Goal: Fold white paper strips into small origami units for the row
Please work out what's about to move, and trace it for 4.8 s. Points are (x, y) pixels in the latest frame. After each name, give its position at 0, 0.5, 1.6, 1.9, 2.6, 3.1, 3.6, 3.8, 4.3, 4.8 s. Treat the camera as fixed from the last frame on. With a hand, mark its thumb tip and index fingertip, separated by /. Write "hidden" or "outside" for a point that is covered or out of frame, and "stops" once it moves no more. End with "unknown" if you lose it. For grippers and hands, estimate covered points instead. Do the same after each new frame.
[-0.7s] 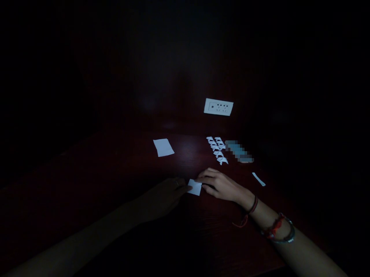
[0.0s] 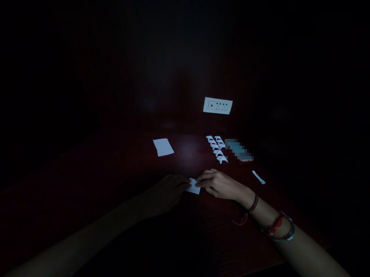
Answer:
right hand: (205, 187)/(196, 189) (205, 186)/(194, 187) (201, 183)/(193, 182) (202, 184)/(197, 183) (203, 181)/(195, 179) (197, 180)/(192, 180) (200, 175)/(192, 166) (197, 174)/(191, 167) (195, 178)/(191, 164) (198, 182)/(190, 163)

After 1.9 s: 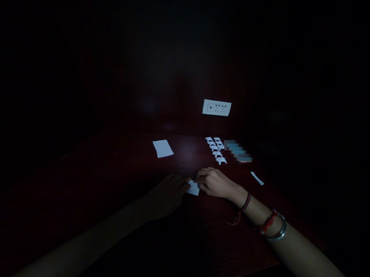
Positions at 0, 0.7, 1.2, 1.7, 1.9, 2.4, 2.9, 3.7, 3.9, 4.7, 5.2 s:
white folded paper piece: (194, 188) (190, 187) (190, 184) (190, 184) (189, 184) (187, 185) (186, 185) (186, 183) (185, 183) (187, 183) (187, 186)
left hand: (180, 196)/(192, 187) (177, 192)/(189, 183) (185, 187)/(187, 177) (182, 185)/(187, 180) (184, 184)/(186, 179) (179, 180)/(184, 170) (178, 177)/(179, 165) (186, 192)/(182, 164) (183, 189)/(180, 163) (182, 188)/(180, 164) (181, 189)/(185, 168)
right hand: (200, 185)/(196, 184) (201, 182)/(193, 180) (196, 181)/(190, 181) (198, 176)/(191, 168) (195, 175)/(190, 168) (193, 179)/(190, 165) (197, 183)/(189, 164) (197, 183)/(186, 166) (197, 183)/(186, 167) (193, 185)/(188, 172) (193, 185)/(189, 179)

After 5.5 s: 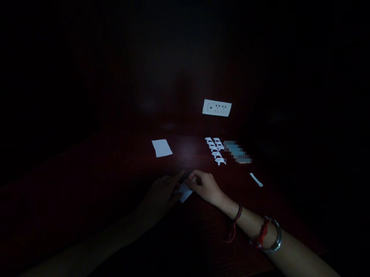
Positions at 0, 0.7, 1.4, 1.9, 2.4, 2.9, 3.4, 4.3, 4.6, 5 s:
left hand: (179, 191)/(185, 173) (176, 185)/(183, 168) (176, 185)/(182, 169) (176, 183)/(180, 168) (180, 182)/(184, 173) (180, 181)/(183, 178) (174, 184)/(182, 182) (179, 184)/(179, 187) stops
right hand: (187, 182)/(189, 184) (189, 180)/(186, 179) (190, 184)/(188, 182) (191, 184)/(188, 182) (190, 184)/(188, 184) (191, 184)/(187, 184) (190, 185)/(183, 183) (187, 188)/(183, 182) stops

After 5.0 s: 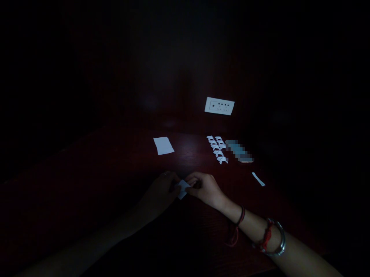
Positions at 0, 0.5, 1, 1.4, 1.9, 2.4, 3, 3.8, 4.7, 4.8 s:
white folded paper piece: (183, 189) (183, 189) (183, 189) (184, 188) (185, 176) (185, 171) (185, 174) (186, 178) stops
left hand: (180, 185)/(181, 185) (180, 184)/(180, 185) (181, 184)/(180, 184) (180, 183)/(180, 184) (181, 175)/(182, 175) (180, 173)/(182, 174) (181, 173)/(183, 173) (181, 178)/(185, 177) (180, 179)/(184, 177) (181, 179)/(183, 174)
right hand: (188, 190)/(184, 183) (188, 191)/(183, 184) (189, 189)/(183, 183) (189, 187)/(183, 182) (190, 180)/(184, 174) (192, 176)/(184, 171) (190, 175)/(185, 174) (191, 176)/(187, 176) stops

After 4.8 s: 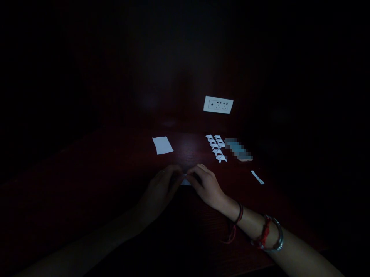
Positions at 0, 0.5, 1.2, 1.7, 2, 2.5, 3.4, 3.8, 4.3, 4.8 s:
white folded paper piece: (186, 180) (185, 182) (186, 188) (187, 191) stops
left hand: (181, 178)/(182, 173) (182, 177)/(182, 172) (181, 184)/(182, 175) (181, 189)/(185, 188) (178, 197)/(184, 193) (178, 200)/(186, 195) (174, 200)/(185, 196) (173, 198)/(184, 195) (175, 196)/(185, 191) (174, 201)/(185, 193)
right hand: (190, 177)/(187, 178) (191, 176)/(187, 176) (190, 179)/(190, 181) (187, 187)/(187, 185) (187, 187)/(188, 185) (185, 188)/(188, 185) (189, 199)/(184, 186) (192, 194)/(186, 193) (194, 191)/(195, 193) (196, 196)/(190, 195)

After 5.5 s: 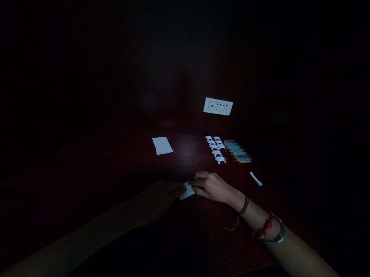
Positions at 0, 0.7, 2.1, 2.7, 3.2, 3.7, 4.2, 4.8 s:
left hand: (173, 198)/(187, 190) (170, 195)/(187, 190) (168, 199)/(187, 189) (167, 197)/(189, 189) (168, 195)/(189, 188) (162, 194)/(186, 189) stops
right hand: (195, 190)/(190, 189) (196, 191)/(189, 190) (193, 185)/(191, 186) (192, 181)/(194, 184) (193, 182)/(191, 181) (196, 189)/(186, 191) (201, 184)/(194, 185) (198, 184)/(189, 186)

